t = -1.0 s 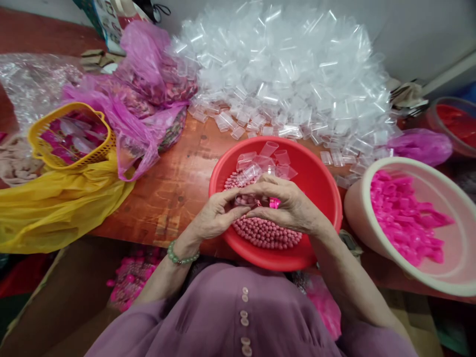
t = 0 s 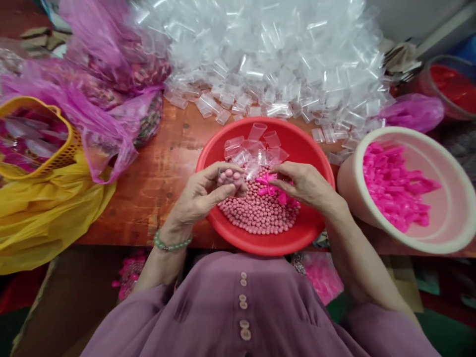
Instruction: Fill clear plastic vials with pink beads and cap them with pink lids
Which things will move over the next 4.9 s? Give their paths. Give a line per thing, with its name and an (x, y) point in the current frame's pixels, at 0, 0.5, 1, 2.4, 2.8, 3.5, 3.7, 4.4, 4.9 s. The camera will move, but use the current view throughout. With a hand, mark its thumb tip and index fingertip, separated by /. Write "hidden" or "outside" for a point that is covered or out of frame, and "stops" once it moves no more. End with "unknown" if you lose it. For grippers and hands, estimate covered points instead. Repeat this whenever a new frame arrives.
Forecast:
clear plastic vial: (232, 179) (224, 169) (228, 176) (245, 189) (245, 190) (243, 190) (246, 190) (246, 189) (240, 184)
pink lid: hidden hidden (267, 174) (260, 169) (249, 175) (251, 176) (260, 184) (259, 181) (245, 174)
left hand: (240, 185)/(244, 173) (232, 169)/(234, 166) (243, 182)/(241, 177) (251, 193)/(261, 196) (253, 195)/(259, 198) (253, 193)/(258, 195) (254, 194)/(257, 196) (253, 190)/(259, 193) (252, 193)/(258, 189)
right hand: (268, 182)/(267, 178) (260, 182)/(262, 182) (271, 147)/(272, 151) (259, 172)/(255, 163) (249, 177)/(245, 172) (252, 180)/(247, 174) (260, 184)/(254, 180) (259, 183)/(252, 178) (249, 175)/(245, 169)

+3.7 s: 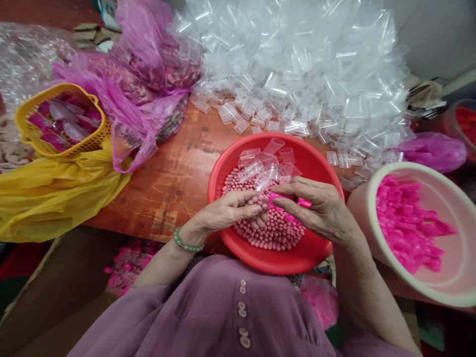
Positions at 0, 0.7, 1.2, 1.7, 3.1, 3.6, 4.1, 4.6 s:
clear plastic vial: (258, 203) (258, 202) (253, 197) (250, 195) hidden (139, 253) hidden hidden
pink lid: (273, 200) (273, 197) (260, 188) (257, 186) (232, 228) (142, 237) hidden hidden
left hand: (267, 209)/(268, 211) (266, 205)/(269, 208) (265, 208)/(270, 204) (260, 198)/(265, 201) (231, 223)/(235, 211) (138, 234)/(148, 237) unknown
right hand: (274, 200)/(268, 195) (273, 200)/(267, 193) (264, 189)/(261, 183) (252, 198)/(254, 178) (231, 242)/(231, 222) (292, 187)/(284, 179) (285, 192)/(285, 181) (275, 188)/(276, 186)

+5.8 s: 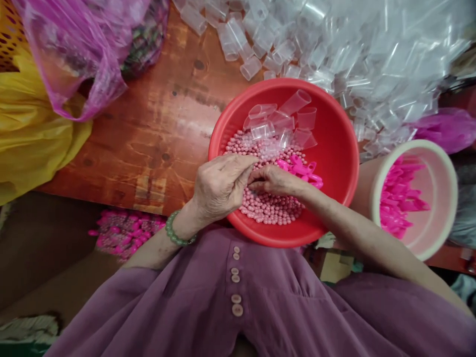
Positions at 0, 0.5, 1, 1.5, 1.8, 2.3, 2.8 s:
clear plastic vial: (266, 170) (263, 178) (258, 189) (253, 169) (251, 166) (258, 170) (260, 168)
left hand: (250, 169)/(260, 162) (258, 188)/(266, 164) (267, 193)/(272, 189) (265, 182)/(263, 160) (267, 181)/(264, 163) (261, 182)/(266, 171) (271, 177)/(271, 172)
right hand: (251, 188)/(250, 194) (242, 183)/(242, 185) (249, 182)/(242, 185) (249, 200)/(244, 205) (282, 164)/(279, 164) (269, 172)/(255, 171) (289, 172)/(282, 171)

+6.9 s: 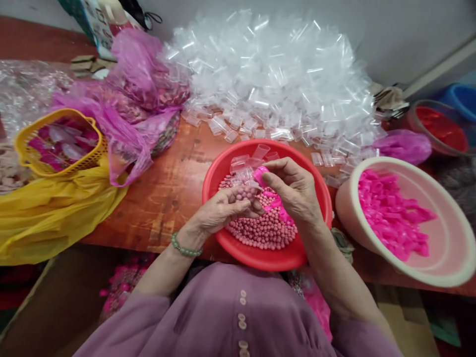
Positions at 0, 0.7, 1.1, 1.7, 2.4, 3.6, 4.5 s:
clear plastic vial: (244, 194) (246, 202) (244, 197) (242, 200) (243, 198) (261, 188) (256, 191)
pink lid: (261, 176) (246, 183) (249, 185) (244, 185) (244, 185) (274, 175) (260, 178)
left hand: (254, 203)/(260, 196) (245, 195)/(256, 201) (248, 193)/(253, 199) (244, 192)/(250, 201) (244, 190)/(253, 199) (227, 173)/(260, 186) (273, 194)/(267, 190)
right hand: (259, 176)/(262, 171) (245, 182)/(246, 182) (240, 199)/(243, 183) (234, 208)/(238, 177) (246, 191)/(243, 179) (248, 204)/(256, 162) (256, 202)/(254, 169)

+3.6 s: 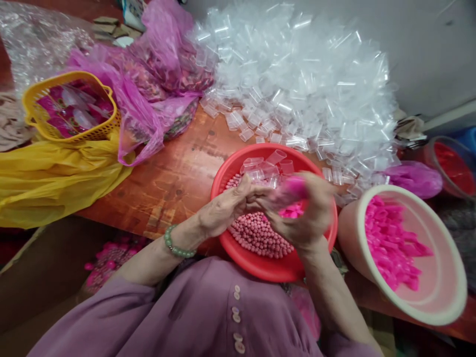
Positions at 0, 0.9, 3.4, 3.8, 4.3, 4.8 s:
clear plastic vial: (278, 197) (272, 199) (251, 205) (119, 254) hidden hidden
pink lid: (295, 186) (278, 187) (253, 189) (123, 237) hidden hidden
clear plastic vial: hidden hidden hidden hidden (264, 190) (251, 202)
left hand: (253, 177)/(280, 196) (292, 207)/(284, 200) (243, 165)/(258, 193) (121, 229)/(133, 237) (168, 221)/(171, 215) (230, 197)/(236, 194)
right hand: (259, 210)/(280, 170) (267, 209)/(274, 176) (249, 213)/(259, 170) (268, 199)/(264, 191) (257, 198)/(256, 186) (246, 214)/(249, 204)

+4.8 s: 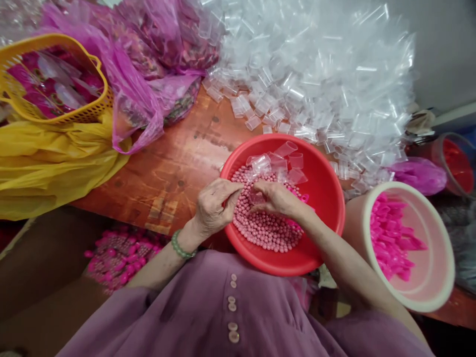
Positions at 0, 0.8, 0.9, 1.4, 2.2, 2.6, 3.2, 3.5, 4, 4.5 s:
clear plastic vial: (257, 196) (244, 203) (242, 202) (255, 196) (259, 195) (268, 193) (271, 193) (271, 199) (275, 197) (273, 196)
left hand: (239, 192)/(246, 190) (238, 193)/(246, 190) (236, 192)/(245, 187) (250, 208)/(257, 176) (270, 205)/(268, 199) (277, 206)/(277, 200) (280, 205)/(278, 200) (282, 206)/(282, 201) (284, 204)/(285, 197) (279, 205)/(283, 197)
right hand: (252, 208)/(255, 198) (240, 211)/(234, 204) (237, 215)/(234, 203) (252, 218)/(251, 197) (272, 216)/(269, 205) (287, 201)/(279, 191) (288, 199)/(281, 191) (293, 199)/(287, 193) (290, 196)/(284, 191) (283, 202)/(277, 191)

